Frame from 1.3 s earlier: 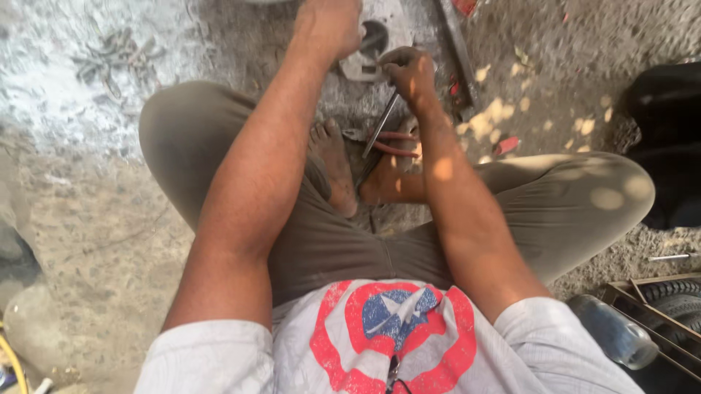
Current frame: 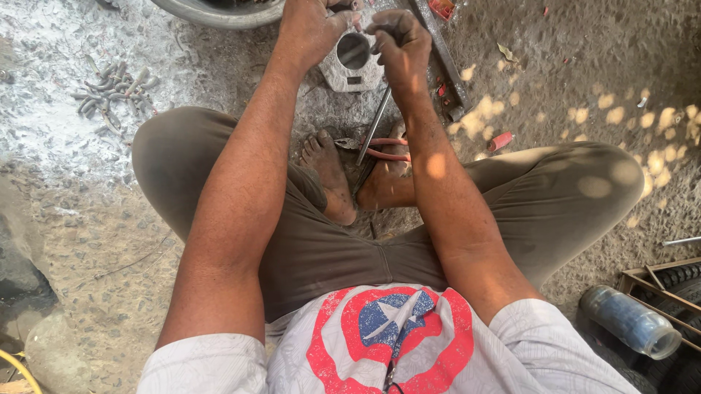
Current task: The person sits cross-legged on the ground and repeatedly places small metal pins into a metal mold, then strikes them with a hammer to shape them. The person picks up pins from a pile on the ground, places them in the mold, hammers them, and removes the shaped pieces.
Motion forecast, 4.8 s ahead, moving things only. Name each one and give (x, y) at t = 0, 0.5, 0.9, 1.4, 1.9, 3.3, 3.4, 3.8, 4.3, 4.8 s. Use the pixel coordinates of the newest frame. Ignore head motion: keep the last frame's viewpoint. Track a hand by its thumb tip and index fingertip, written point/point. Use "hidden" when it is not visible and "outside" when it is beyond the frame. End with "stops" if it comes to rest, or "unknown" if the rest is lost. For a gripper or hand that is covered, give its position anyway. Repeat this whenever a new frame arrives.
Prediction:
red-handled pliers: (373, 147) (373, 147) (373, 147) (391, 110) (417, 55) (403, 52) (404, 48) (389, 39) (406, 30) (403, 116)
small metal pin: (359, 24) (357, 31) (351, 27) (353, 23) (364, 27) outside outside outside (355, 9) (361, 24)
left hand: (355, 18)/(351, 13) (351, 18)/(352, 20) (357, 14)/(359, 7) (356, 11)/(364, 6) (365, 14)/(366, 15) outside outside outside outside (369, 2)/outside
right hand: (378, 30)/(376, 21) (382, 36)/(380, 34) (375, 116)/(384, 110) (367, 144)/(380, 145) (405, 84)/(414, 86) (397, 81)/(412, 76) (399, 77)/(411, 72) (389, 76)/(394, 53) (390, 61)/(407, 69) (404, 123)/(412, 126)

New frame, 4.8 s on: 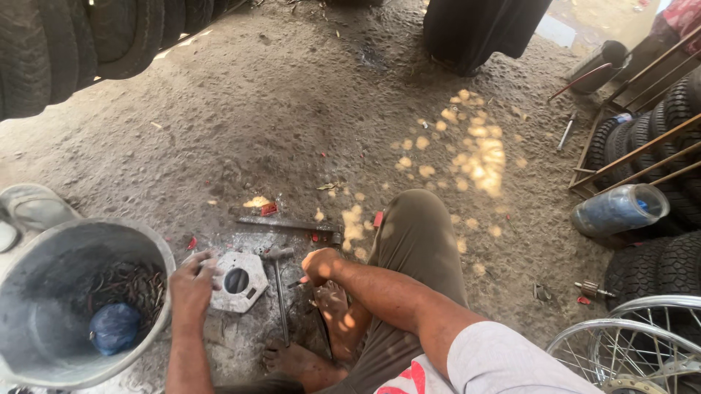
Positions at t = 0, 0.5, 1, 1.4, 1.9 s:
red-handled pliers: (303, 280) hidden hidden hidden (327, 291)
small metal pin: (213, 277) (225, 277) (235, 284) hidden hidden
left hand: (213, 261)/(212, 254) (226, 260)/(226, 254) (231, 277)/(233, 272) (231, 290)/(231, 287) (232, 295)/(229, 290)
right hand: (310, 282)/(318, 277) (318, 300)/(317, 294) (337, 318)/(328, 312) (293, 327)/(289, 318) (269, 290)/(278, 291)

